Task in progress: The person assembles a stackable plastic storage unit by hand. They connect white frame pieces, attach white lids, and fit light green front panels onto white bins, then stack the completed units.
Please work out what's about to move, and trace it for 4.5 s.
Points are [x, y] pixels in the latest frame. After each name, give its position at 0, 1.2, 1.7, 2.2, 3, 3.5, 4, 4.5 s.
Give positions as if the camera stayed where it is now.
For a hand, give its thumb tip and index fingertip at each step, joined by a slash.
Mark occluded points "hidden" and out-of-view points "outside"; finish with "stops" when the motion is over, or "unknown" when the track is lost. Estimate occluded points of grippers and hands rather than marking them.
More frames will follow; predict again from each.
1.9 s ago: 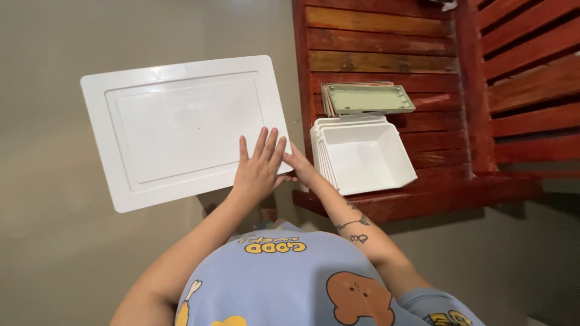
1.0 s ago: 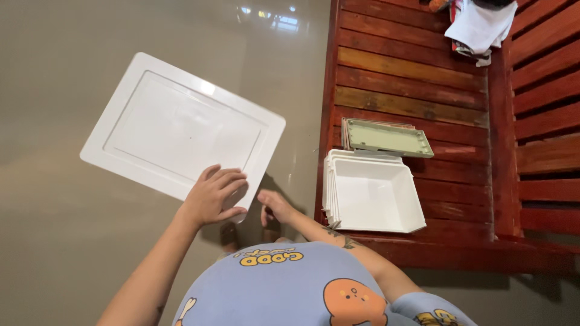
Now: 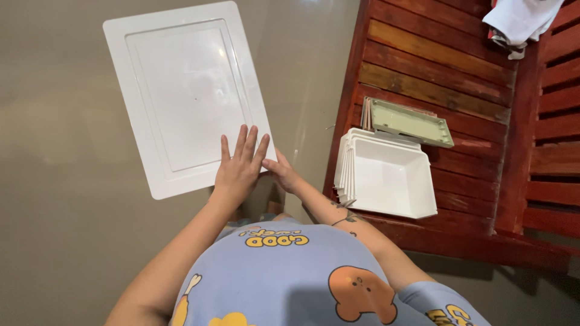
white plastic drawer frame with top lid: [188, 100] [190, 142] [175, 148] [166, 151] [178, 134] [199, 127] [208, 130] [203, 119]
left hand: [263, 169]/[266, 135] [207, 224]/[225, 180] [272, 184]/[264, 144] [269, 201]/[267, 156] [264, 212]/[264, 170] [264, 223]/[247, 184] [179, 213]/[138, 189] [197, 197]/[136, 189]
right hand: [266, 162]/[261, 143] [262, 176]/[260, 164] [281, 139]/[273, 125] [266, 173]/[268, 156] [269, 140]/[265, 137] [285, 145]/[285, 136] [255, 210]/[263, 190] [273, 142]/[268, 135]

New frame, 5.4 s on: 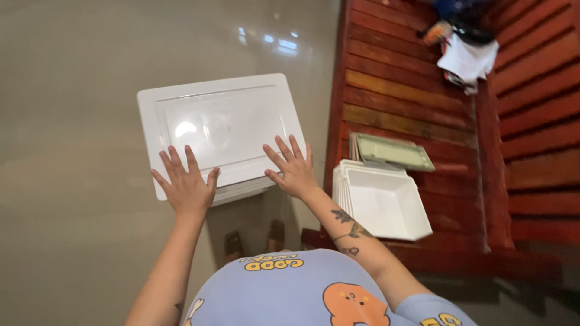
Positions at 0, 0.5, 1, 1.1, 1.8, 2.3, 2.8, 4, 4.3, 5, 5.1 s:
white plastic drawer frame with top lid: [223, 136] [154, 242] stops
white plastic drawer bin: [387, 204] [387, 204] [387, 204] [387, 204] [391, 186] [378, 192] [357, 183] [283, 228] [256, 250] [204, 302] [199, 279]
light green front panel: [393, 152] [393, 152] [393, 152] [393, 152] [393, 152] [393, 152] [393, 152] [376, 168] [340, 199] [278, 219] [282, 219]
left hand: [212, 167]/[181, 145] [296, 202]/[298, 179] [331, 219]/[331, 200] [338, 219]/[336, 201] [353, 211]/[349, 202] [339, 191]/[326, 186] [317, 226]/[315, 218] [276, 274]/[273, 265] [255, 309]/[237, 293] outside outside/[245, 318]
right hand: [265, 173]/[265, 148] [309, 180]/[320, 157] [354, 217]/[358, 202] [362, 216]/[365, 201] [410, 200]/[419, 189] [415, 210]/[418, 203] [413, 177]/[412, 174] [410, 174]/[407, 166] [356, 198]/[344, 195] [286, 211]/[277, 210] [285, 212]/[276, 212]

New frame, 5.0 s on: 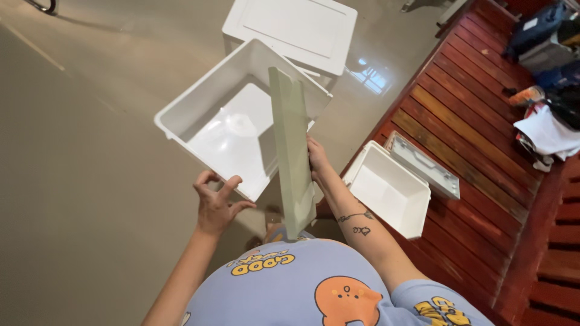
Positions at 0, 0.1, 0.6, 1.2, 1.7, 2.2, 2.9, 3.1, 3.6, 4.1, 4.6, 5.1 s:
white plastic drawer bin: [236, 122] [229, 128] [239, 196] [183, 155] [183, 137] [187, 145] [200, 124] [207, 130] [222, 140] [214, 135] [237, 151] [250, 166]
light green front panel: [293, 152] [296, 153] [329, 131] [282, 181] [256, 160] [268, 184] [299, 181] [306, 179] [310, 176] [273, 137] [251, 117] [268, 129]
left hand: [257, 204]/[238, 180] [253, 209]/[242, 192] [239, 156]/[231, 163] [240, 151]/[243, 120] [229, 139]/[252, 132] [238, 158]/[236, 147] [276, 138]/[277, 124] [282, 148]/[286, 137] [295, 142]/[301, 122] [242, 90]/[254, 78] [182, 83]/[185, 79] [198, 104]/[204, 101]
right hand: [305, 139]/[297, 138] [305, 138]/[296, 137] [325, 129]/[296, 124] [276, 177]/[267, 176] [272, 168]/[281, 150] [279, 132]/[264, 152] [281, 135]/[289, 140] [299, 132]/[303, 141] [297, 139]/[301, 142] [308, 131]/[304, 130] [330, 135]/[304, 131] [340, 131]/[316, 127]

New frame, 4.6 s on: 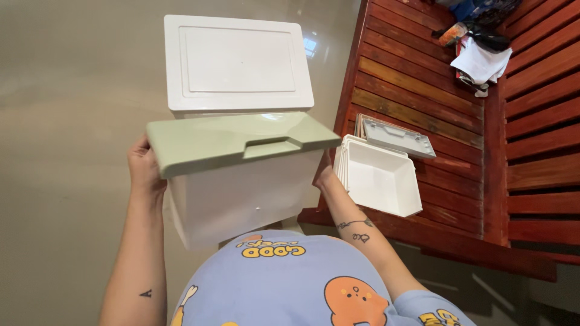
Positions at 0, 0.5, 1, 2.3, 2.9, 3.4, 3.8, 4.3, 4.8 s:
white plastic drawer bin: [246, 186] [261, 192] [249, 194] [228, 128] [261, 101] [269, 92] [278, 93] [280, 93] [283, 92]
light green front panel: [243, 142] [261, 146] [238, 143] [188, 178] [208, 121] [197, 95] [207, 89] [208, 87] [214, 88]
left hand: [165, 138]/[167, 133] [185, 148]/[189, 143] [153, 152]/[165, 145] [207, 166]/[209, 164] [238, 143]/[232, 133] [210, 139]/[193, 107] [211, 133]/[199, 98] [211, 134]/[208, 101] [214, 136]/[195, 97]
right hand: [327, 134]/[298, 136] [335, 126]/[309, 128] [318, 145]/[307, 150] [270, 211]/[260, 177] [265, 188]/[265, 176] [245, 184]/[237, 177] [231, 186]/[237, 178] stops

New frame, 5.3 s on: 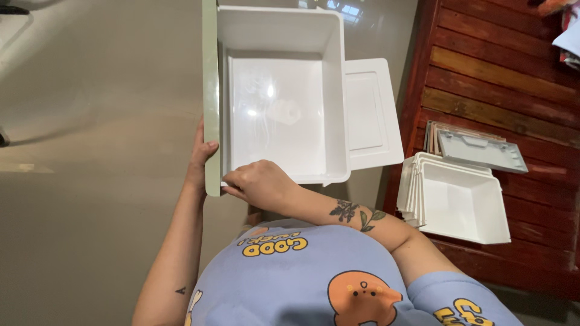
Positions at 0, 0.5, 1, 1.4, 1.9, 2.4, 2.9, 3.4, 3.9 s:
white plastic drawer bin: [283, 100] [285, 133] [284, 156] [284, 153] [285, 141] [275, 132] [251, 99] [282, 136] [268, 138]
light green front panel: [211, 96] [226, 133] [228, 160] [226, 156] [224, 143] [216, 135] [179, 106] [225, 172] [206, 147]
left hand: [215, 147]/[212, 111] [229, 131]/[215, 108] [234, 114]/[217, 76] [229, 108]/[214, 78] [203, 127]/[210, 114] [194, 126]/[211, 103] [148, 97]/[182, 84] [180, 156]/[189, 118] [210, 137]/[186, 121]
right hand: [225, 190]/[231, 185] [244, 110]/[243, 93] [248, 80]/[242, 75] [242, 86]/[225, 54] [293, 130]/[300, 95] [329, 124]/[331, 75] [317, 92]/[323, 59] [401, 80]/[344, 74] [326, 132]/[327, 126]

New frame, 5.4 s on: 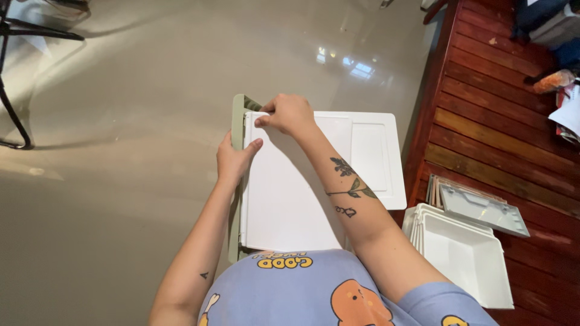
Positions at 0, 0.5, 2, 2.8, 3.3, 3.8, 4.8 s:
white plastic drawer bin: [292, 183] [293, 185] [287, 168] [311, 157] [309, 150] [305, 149] [352, 177]
light green front panel: [237, 179] [235, 179] [239, 149] [266, 121] [259, 117] [256, 118] [315, 150]
left hand: [260, 142]/[246, 131] [249, 136]/[236, 130] [241, 193]/[227, 179] [250, 174]/[222, 152] [245, 175]/[229, 163] [243, 180]/[226, 163] [283, 166]/[295, 170]
right hand: [257, 125]/[264, 113] [254, 124]/[262, 114] [279, 107]/[287, 105] [244, 153]/[241, 144] [249, 172]/[230, 153] [244, 172]/[229, 154] [273, 184]/[279, 157]

